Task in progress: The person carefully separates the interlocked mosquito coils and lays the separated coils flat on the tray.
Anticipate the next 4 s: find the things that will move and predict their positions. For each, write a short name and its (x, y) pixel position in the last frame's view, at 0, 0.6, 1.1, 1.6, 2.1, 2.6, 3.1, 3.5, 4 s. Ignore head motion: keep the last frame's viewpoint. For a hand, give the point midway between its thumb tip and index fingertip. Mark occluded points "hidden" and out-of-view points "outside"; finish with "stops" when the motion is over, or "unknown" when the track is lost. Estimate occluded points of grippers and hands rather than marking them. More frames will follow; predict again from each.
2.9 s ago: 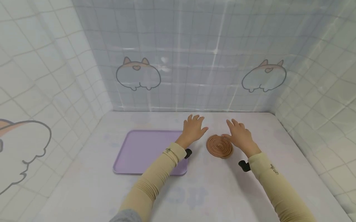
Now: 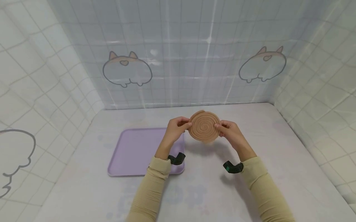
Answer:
brown spiral mosquito coil: (204, 126) (190, 120) (188, 117) (188, 114) (187, 113) (185, 111) (179, 114) stops
brown spiral mosquito coil: (205, 127) (191, 121) (190, 117) (188, 114) (188, 114) (186, 114) (183, 117) stops
left hand: (187, 124) (171, 120) (169, 117) (166, 113) (166, 114) (166, 113) (170, 113) (171, 115) (170, 117)
right hand: (211, 127) (200, 119) (200, 117) (200, 115) (198, 117) (197, 116) (192, 118) stops

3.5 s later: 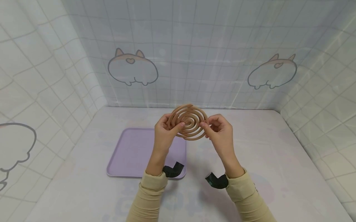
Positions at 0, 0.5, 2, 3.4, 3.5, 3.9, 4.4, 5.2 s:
brown spiral mosquito coil: (186, 121) (186, 122) (191, 124) (192, 125) (191, 125) (189, 125) (189, 126) (193, 126)
brown spiral mosquito coil: (190, 123) (190, 125) (195, 127) (195, 127) (195, 128) (193, 128) (193, 128) (198, 129)

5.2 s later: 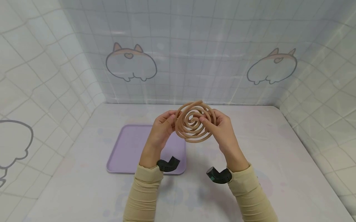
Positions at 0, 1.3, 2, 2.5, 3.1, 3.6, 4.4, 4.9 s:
brown spiral mosquito coil: (192, 120) (190, 123) (192, 123) (192, 122) (192, 121) (190, 123) (182, 121) (178, 117)
left hand: (173, 115) (178, 111) (178, 118) (176, 116) (177, 113) (181, 111) (174, 114) (167, 112)
right hand: (197, 118) (193, 122) (195, 122) (195, 121) (198, 116) (197, 118) (203, 119) (210, 119)

